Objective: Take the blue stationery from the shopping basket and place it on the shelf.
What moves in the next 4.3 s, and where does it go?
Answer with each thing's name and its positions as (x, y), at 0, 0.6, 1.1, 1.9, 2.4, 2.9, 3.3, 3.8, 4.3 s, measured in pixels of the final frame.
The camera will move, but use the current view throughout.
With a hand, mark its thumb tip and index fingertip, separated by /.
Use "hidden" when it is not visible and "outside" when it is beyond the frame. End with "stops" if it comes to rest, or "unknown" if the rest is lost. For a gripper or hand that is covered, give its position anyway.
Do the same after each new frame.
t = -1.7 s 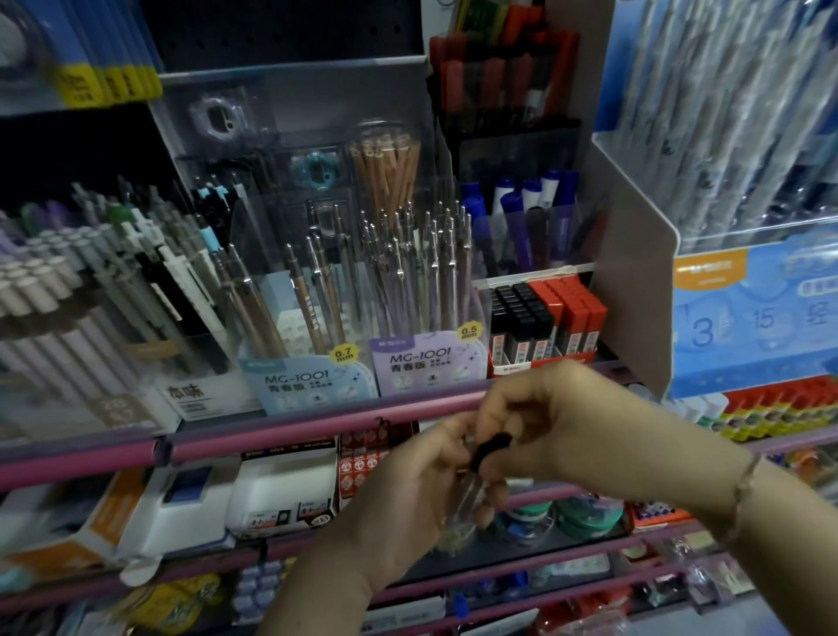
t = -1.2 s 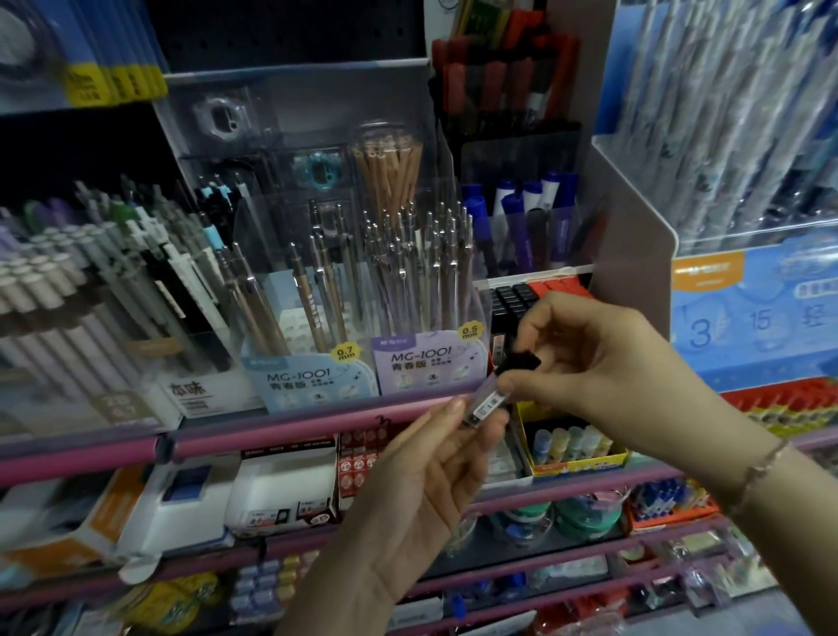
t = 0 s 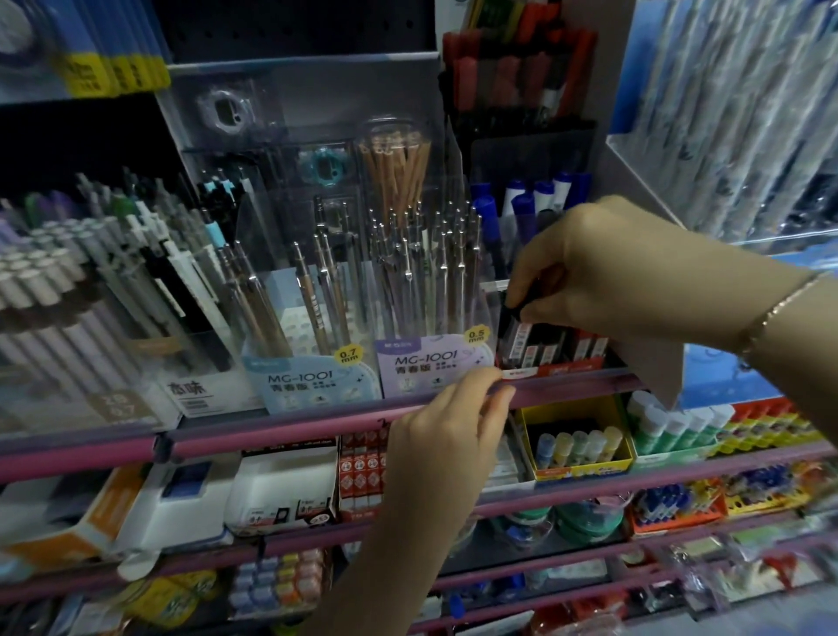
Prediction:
left hand: (508, 386)/(497, 375) (509, 377)/(500, 382) (506, 356)/(498, 339) (538, 345)/(547, 296) (539, 341)/(517, 304) outside outside outside outside
right hand: (512, 313)/(493, 306) (498, 318)/(487, 301) (506, 332)/(508, 316) (596, 346)/(588, 284) (563, 324)/(554, 279) outside outside outside outside

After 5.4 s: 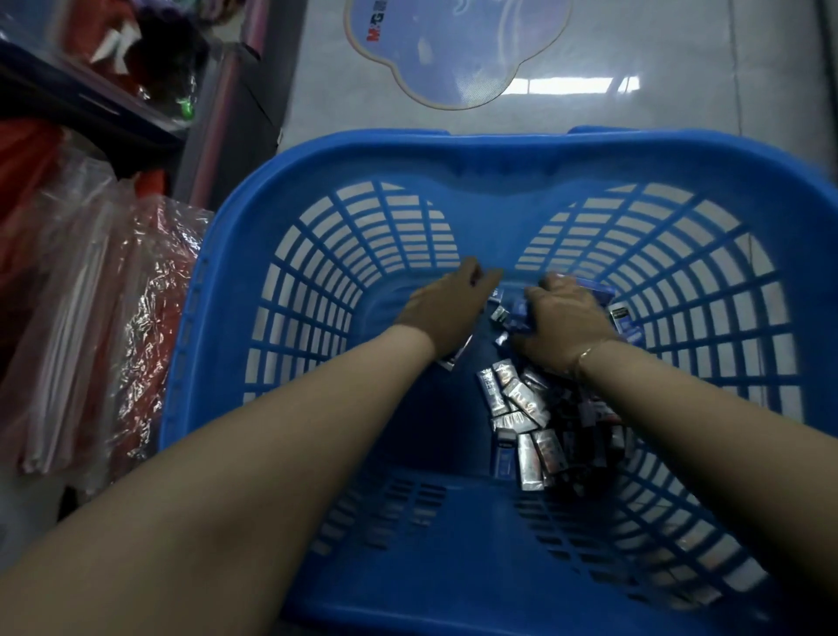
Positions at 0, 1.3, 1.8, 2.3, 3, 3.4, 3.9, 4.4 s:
bunch of blue erasers: (557, 304) (575, 307) (550, 319) (552, 310) (563, 314) (556, 316) (547, 340) (545, 321)
bunch of blue erasers: (461, 338) (461, 369) hidden hidden (490, 324) (481, 308) (472, 366) (460, 330)
left hand: (474, 309)/(494, 274) (461, 368)/(442, 346) (477, 375)/(456, 381) (518, 402)/(487, 365) (507, 319)/(489, 316) (511, 311)/(476, 304) (492, 336)/(499, 332) (480, 323)/(458, 322)
right hand: (507, 333)/(526, 305) (601, 312)/(580, 263) (567, 314)/(559, 275) (565, 313)/(552, 269) (546, 306)/(552, 306) (533, 315)/(539, 318) (506, 335)/(518, 324) (513, 323)/(533, 307)

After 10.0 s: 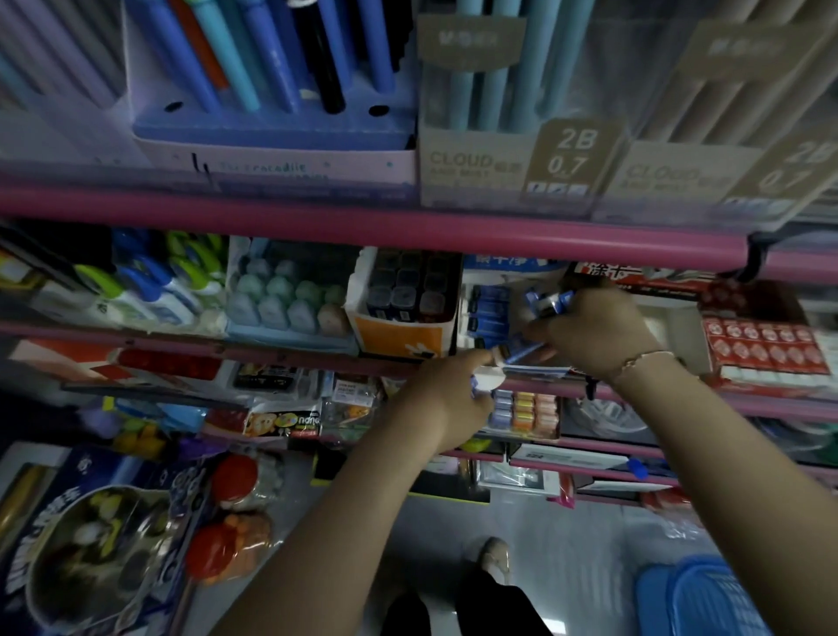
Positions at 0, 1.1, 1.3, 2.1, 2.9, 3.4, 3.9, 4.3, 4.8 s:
bunch of blue erasers: (547, 304) (513, 308) (505, 302) (593, 336) (575, 285) (544, 323) (555, 297) (600, 315) (574, 294)
bunch of blue erasers: (479, 383) hidden hidden (498, 376) (505, 335) (506, 346) (507, 358) (503, 343) (505, 348)
left hand: (486, 387)/(498, 349) (467, 391)/(465, 337) (471, 391)/(468, 339) (518, 311)/(524, 327) (536, 340)/(524, 314) (501, 344)/(510, 346) (550, 287)/(541, 316) (513, 297)/(518, 308) (511, 322)/(508, 327)
right hand: (524, 317)/(532, 318) (498, 313)/(514, 318) (495, 319)/(501, 314) (538, 349)/(536, 348) (543, 294)/(550, 301) (528, 330)/(529, 317) (524, 338)/(526, 322) (559, 294)/(558, 310) (549, 305)/(550, 310)

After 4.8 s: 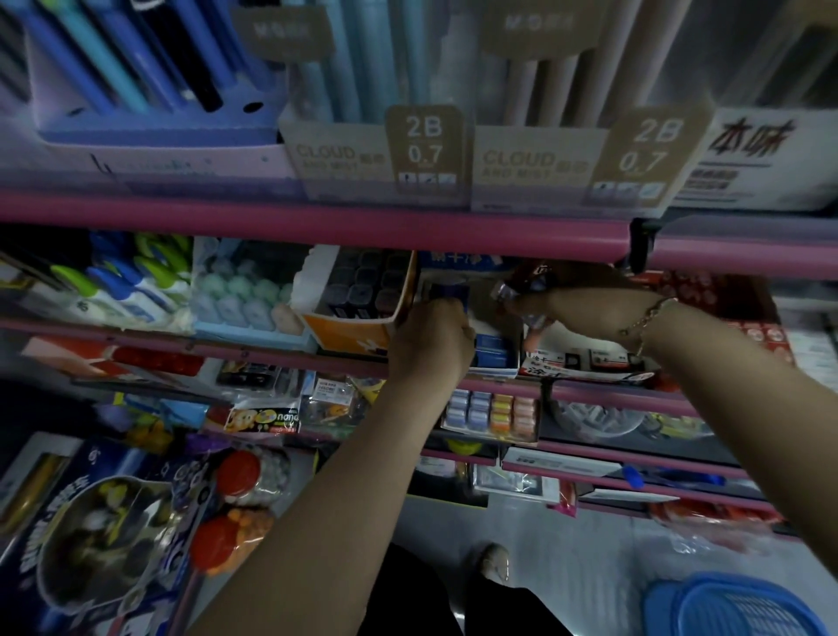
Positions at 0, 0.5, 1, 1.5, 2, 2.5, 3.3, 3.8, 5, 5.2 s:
bunch of blue erasers: (524, 291) (513, 289) (502, 288) (500, 299) hidden hidden hidden hidden hidden hidden
bunch of blue erasers: (447, 346) (449, 351) (452, 356) (458, 362) (445, 348) (434, 334) (455, 377) (446, 347) hidden hidden
left hand: (465, 320)/(464, 326) (448, 330)/(453, 313) (471, 297)/(474, 318) (483, 312)/(490, 337) (456, 335)/(458, 324) (462, 319)/(468, 321) (472, 315)/(477, 330) (487, 340)/(470, 341) (482, 352)/(467, 347) (482, 351)/(466, 349)
right hand: (498, 303)/(501, 308) (479, 290)/(490, 296) (480, 259)/(475, 285) (494, 306)/(483, 289) (491, 294)/(469, 276) (505, 309)/(485, 303) (525, 320)/(518, 335) (475, 331)/(489, 328) (480, 288)/(475, 277) (478, 293)/(470, 281)

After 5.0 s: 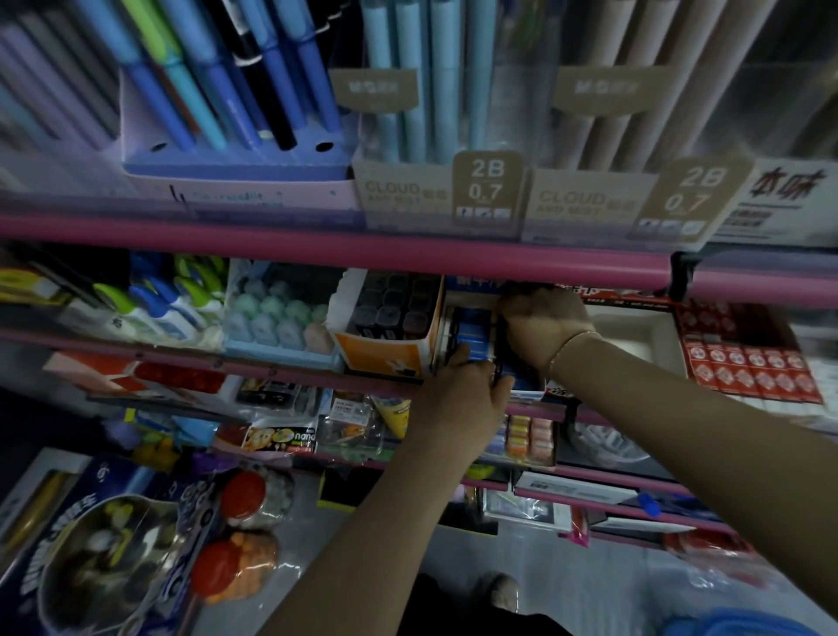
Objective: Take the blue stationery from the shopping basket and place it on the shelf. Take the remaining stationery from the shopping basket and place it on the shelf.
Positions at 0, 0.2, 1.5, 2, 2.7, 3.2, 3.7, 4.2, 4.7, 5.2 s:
blue-sleeved eraser: hidden hidden (509, 357) (479, 356) hidden hidden hidden hidden hidden hidden
blue-sleeved eraser: hidden hidden (484, 384) (447, 393) (425, 416) (435, 377) (479, 329) (473, 312) hidden hidden
left hand: (510, 374)/(492, 368) (509, 373)/(491, 370) (467, 318)/(497, 328) (498, 374)/(495, 379) (428, 392)/(441, 383) (421, 375)/(429, 367) (470, 387)/(455, 378) (450, 376)/(446, 378) (448, 369)/(448, 371) outside
right hand: (504, 312)/(498, 301) (503, 316)/(494, 305) (524, 387)/(515, 357) (500, 367)/(485, 357) (471, 303)/(497, 301) (449, 355)/(434, 340) (492, 335)/(486, 325) (465, 323)/(496, 314) (496, 318)/(499, 305) outside

